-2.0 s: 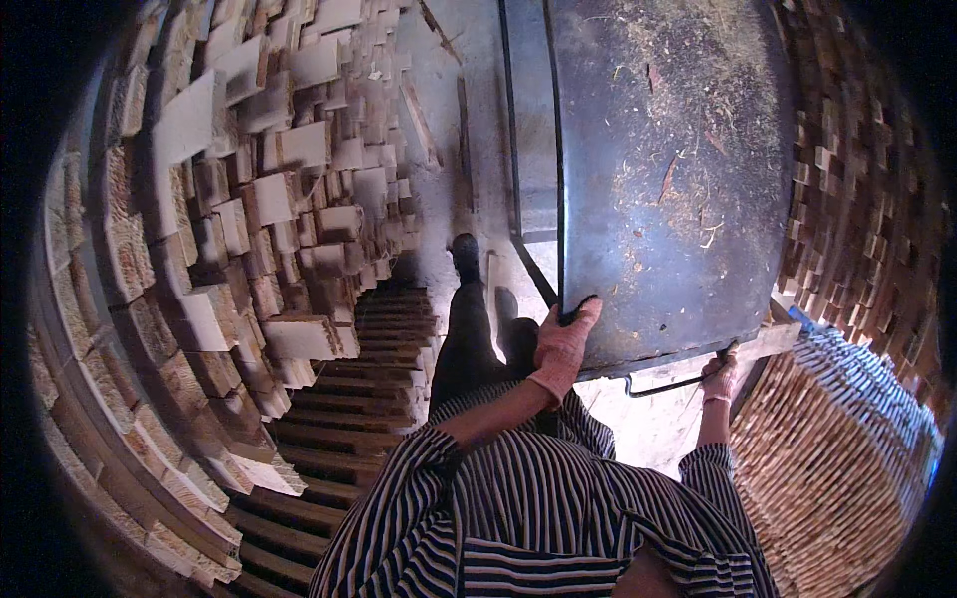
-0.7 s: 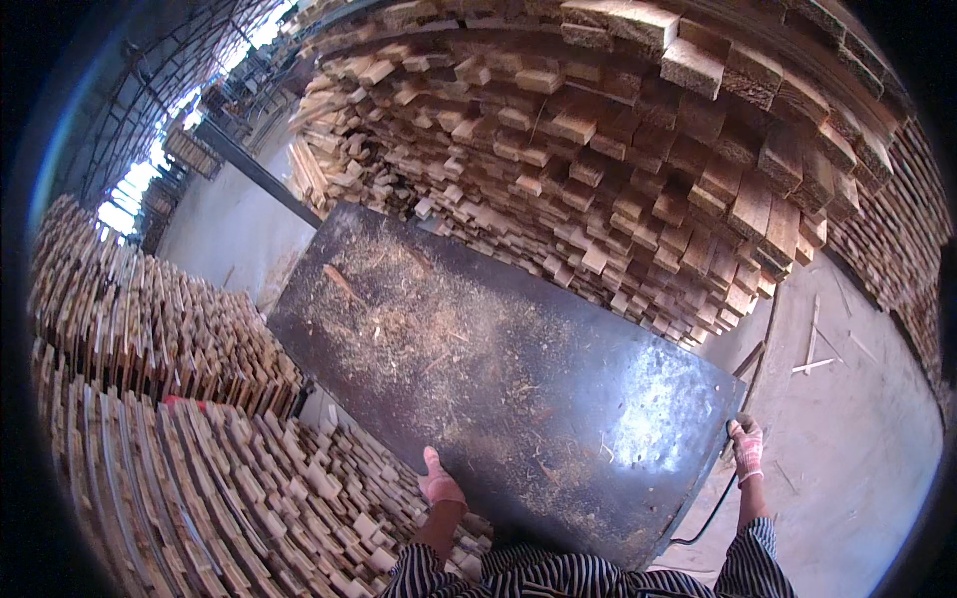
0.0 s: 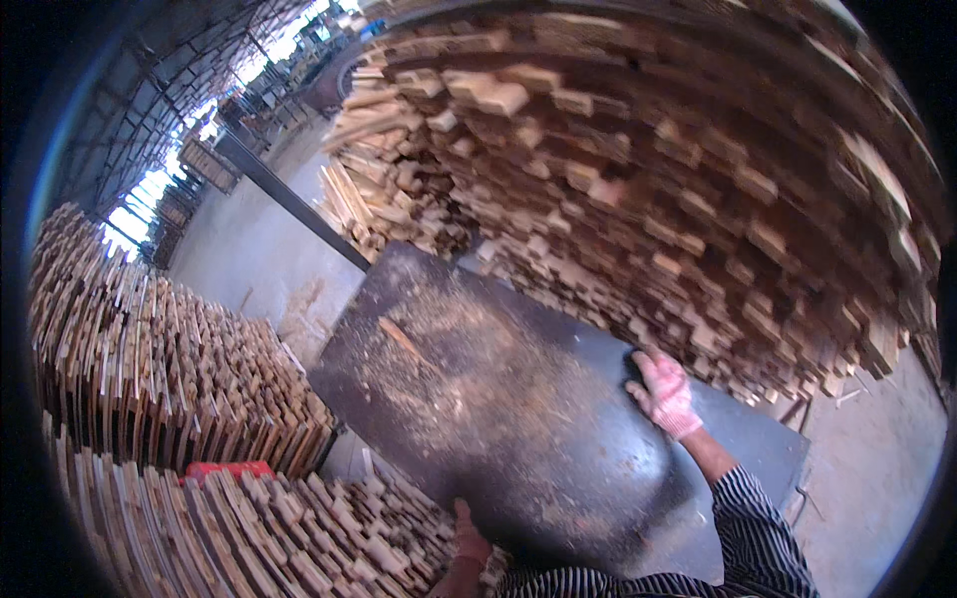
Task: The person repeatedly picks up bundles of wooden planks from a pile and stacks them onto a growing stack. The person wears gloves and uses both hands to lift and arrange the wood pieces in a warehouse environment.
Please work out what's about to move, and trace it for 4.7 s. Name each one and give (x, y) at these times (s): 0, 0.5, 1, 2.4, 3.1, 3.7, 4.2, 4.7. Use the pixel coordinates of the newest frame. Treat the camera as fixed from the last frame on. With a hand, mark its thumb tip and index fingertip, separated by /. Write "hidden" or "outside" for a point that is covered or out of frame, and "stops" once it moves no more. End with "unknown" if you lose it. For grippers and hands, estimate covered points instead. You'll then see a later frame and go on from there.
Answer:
flat-topped metal cart: (523, 419) (511, 402) (518, 390) (595, 449) (618, 461) stops
long wooden bench: (796, 411) (796, 411) (796, 411) (796, 411) (796, 411) (796, 411) (837, 426) (826, 537)
left hand: (466, 515)/(486, 511) (419, 470)/(453, 464) (427, 460)/(461, 455) (725, 493)/(732, 446) (765, 484)/(782, 450) (752, 482)/(771, 452) (751, 488)/(770, 458) (759, 481)/(777, 455)
right hand: (632, 391)/(640, 358) (566, 325)/(593, 333) (587, 312)/(616, 320) (767, 543)/(761, 539) outside (720, 562)/(709, 563) (776, 486)/(763, 487) (748, 583)/(736, 579)

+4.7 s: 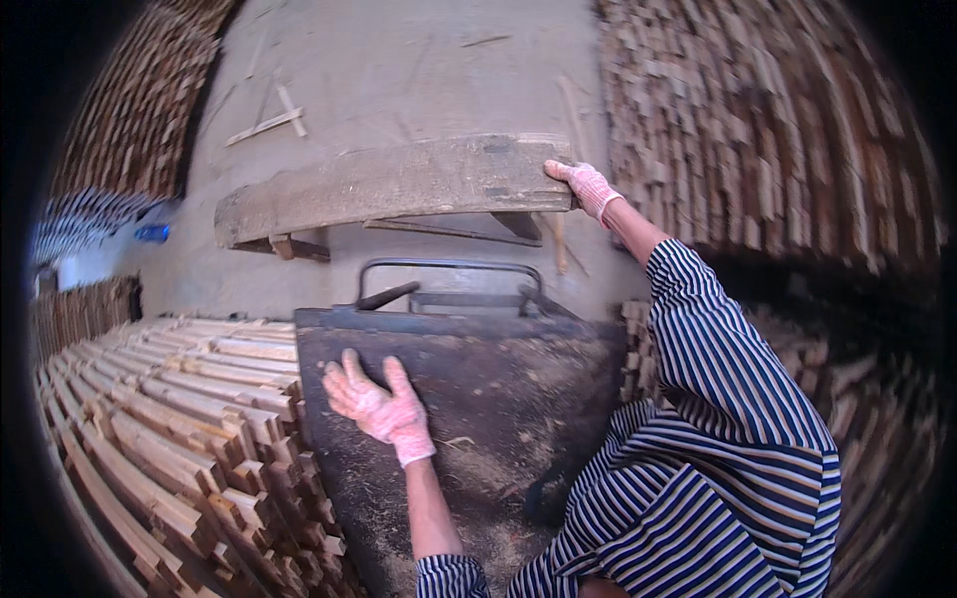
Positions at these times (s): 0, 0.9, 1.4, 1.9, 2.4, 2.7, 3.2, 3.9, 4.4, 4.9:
long wooden bench: (392, 179) (474, 230) (448, 243) (473, 183) (563, 184) (570, 187) (570, 193) (615, 226) (610, 253) (606, 337)
left hand: (390, 360)/(344, 355) (380, 369)/(337, 361) (385, 366)/(336, 362) (382, 364)/(338, 356) (378, 361)/(335, 354) (375, 364)/(332, 357) (372, 364)/(331, 356) (509, 448)/(471, 430) (500, 447)/(460, 429) (503, 434)/(466, 416)
right hand: (545, 167)/(545, 179) (516, 221)/(526, 191) (444, 234)/(466, 218) (477, 156)/(497, 152) (579, 163)/(578, 167) (586, 170)/(582, 176) (574, 175)/(594, 170) (626, 336)/(616, 339) (617, 355)/(608, 347) (611, 434)/(607, 421)

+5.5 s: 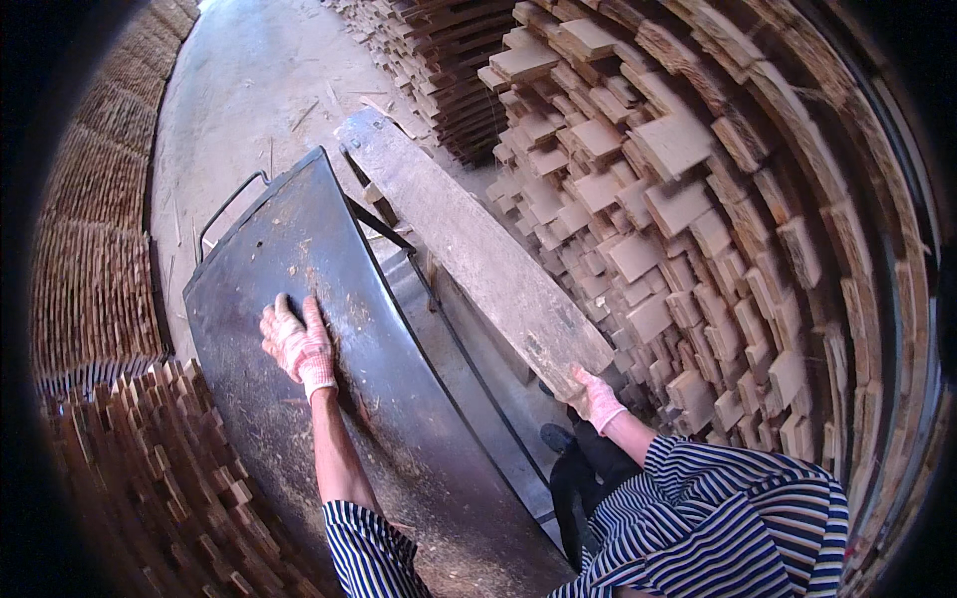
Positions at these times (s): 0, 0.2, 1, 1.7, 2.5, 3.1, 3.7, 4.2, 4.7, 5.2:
long wooden bench: (467, 247) (488, 257) (483, 319) (494, 326) (510, 362) (540, 385) (529, 392) (556, 385) (562, 372) outside
left hand: (315, 301)/(284, 296) (407, 364)/(360, 348) (547, 446)/(551, 434) (522, 454)/(542, 430) (535, 484)/(548, 454) (568, 473)/(591, 453) (528, 558)/(477, 568) (521, 558)/(473, 567) (530, 559)/(478, 569) (535, 554)/(484, 556)
right hand: (574, 367)/(567, 363) (569, 366)/(563, 359) (571, 432)/(580, 417) (507, 311)/(501, 312) (532, 349)/(529, 345) (595, 426)/(605, 404) (595, 427)/(601, 409) (599, 441)/(615, 411) (629, 460)/(646, 430) (526, 441)/(533, 400)

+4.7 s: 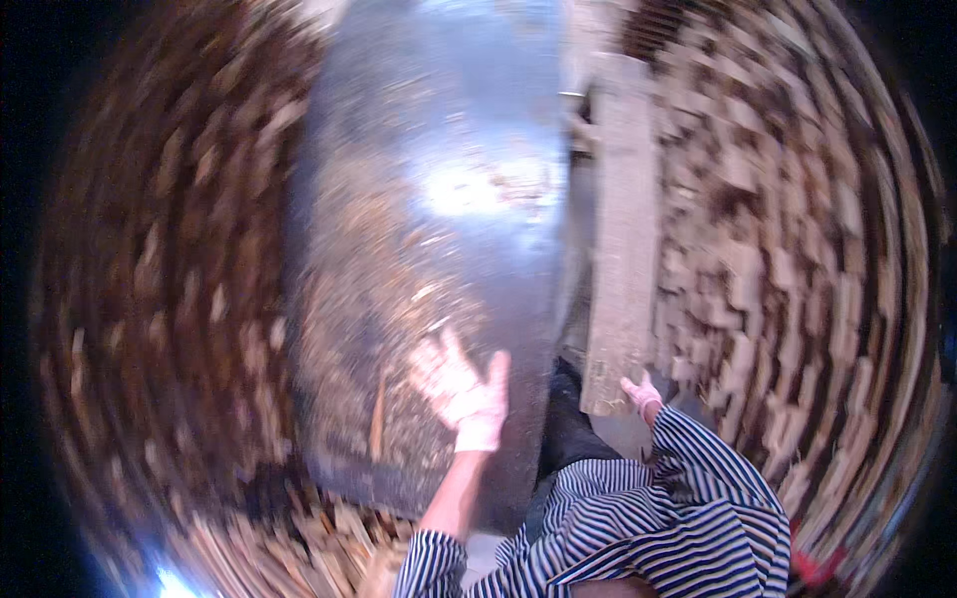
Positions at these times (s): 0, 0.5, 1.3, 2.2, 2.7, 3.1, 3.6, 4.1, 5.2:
long wooden bench: (625, 232) (546, 360) stops
bundle of wooden planks: hidden (389, 592) (405, 582) (381, 597) outside outside outside outside (267, 490)
left hand: (504, 354)/(443, 329) (517, 344)/(461, 317) (432, 571)/(446, 552) (384, 568)/(392, 551) (355, 558)/(360, 539) (376, 572)/(377, 554) (411, 596)/(407, 577) outside/(389, 560) (366, 487)/(356, 459)
right hand: (619, 377)/(646, 365) (583, 226)/(611, 195) (511, 223)/(520, 171) (394, 567)/(381, 540) (370, 591)/(376, 568) outside/(366, 592) (387, 588)/(395, 575) (396, 591)/(392, 566) (366, 515)/(298, 464)

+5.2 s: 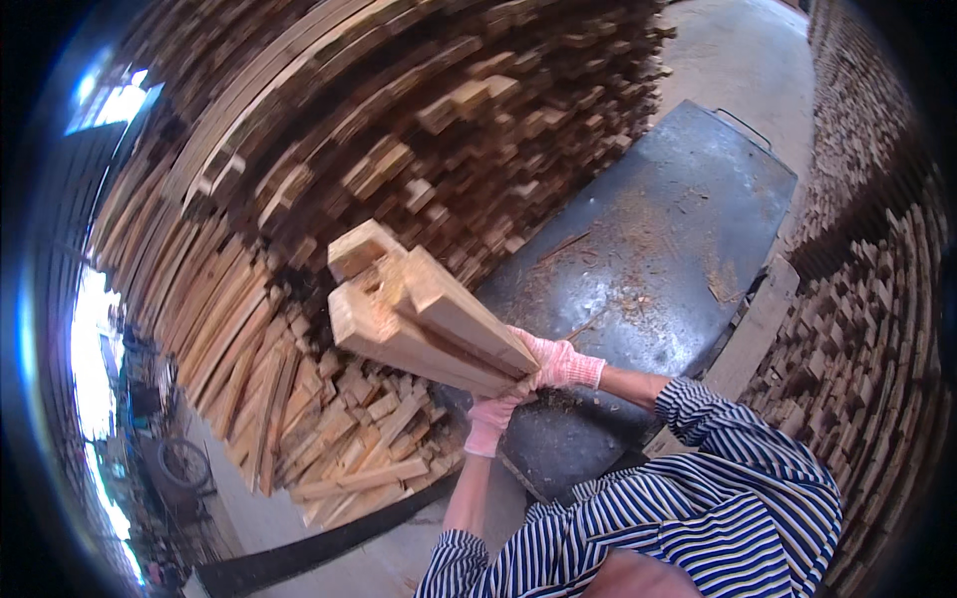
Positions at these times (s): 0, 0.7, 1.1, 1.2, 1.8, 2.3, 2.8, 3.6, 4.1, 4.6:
long wooden bench: (743, 347) (743, 347) (743, 347) (743, 347) (743, 347) (725, 379) (706, 390) (668, 403) (698, 417) (698, 417)
bundle of wooden planks: (434, 321) (657, 299) (706, 215) (694, 219) (715, 223) stops
left hand: (506, 385)/(501, 365) (658, 319)/(662, 316) (689, 274)/(700, 258) (661, 313)/(658, 293) (540, 424)/(502, 378) (533, 417)/(501, 365) (522, 410)/(491, 356) (517, 410)/(487, 354) (543, 420)/(503, 369) (538, 433)/(490, 387)
right hand: (513, 397)/(495, 325) (676, 324)/(687, 294) (713, 267)/(726, 219) (707, 274)/(718, 221) (687, 308)/(717, 271) (670, 458)/(676, 474) (649, 464)/(644, 462) (582, 495)/(573, 500) (689, 428)/(719, 436) (662, 364)/(709, 358)

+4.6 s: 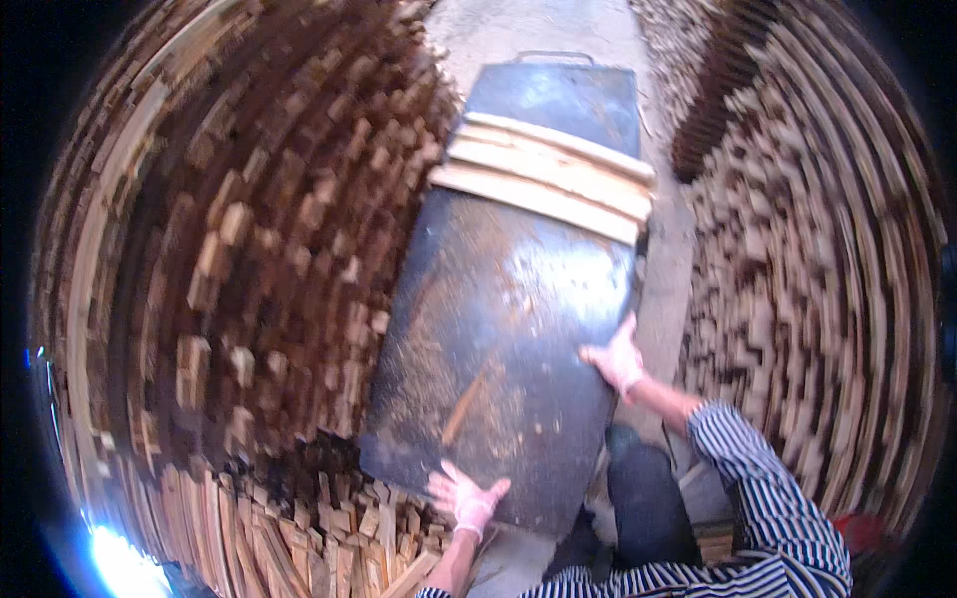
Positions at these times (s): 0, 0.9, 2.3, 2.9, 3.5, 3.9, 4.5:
single wooden spacer slat: hidden (86, 225) (126, 237) (134, 256) (107, 274) stops
left hand: (509, 483)/(439, 466) (294, 518)/(258, 480) (118, 362)/(117, 343) (120, 360)/(125, 358) (104, 415)/(98, 420) outside outside
right hand: (585, 355)/(633, 315) (570, 374)/(578, 341) (195, 107)/(199, 108) (206, 104)/(202, 111) (154, 207)/(142, 188) (171, 226)/(154, 215) (176, 209)/(156, 202)

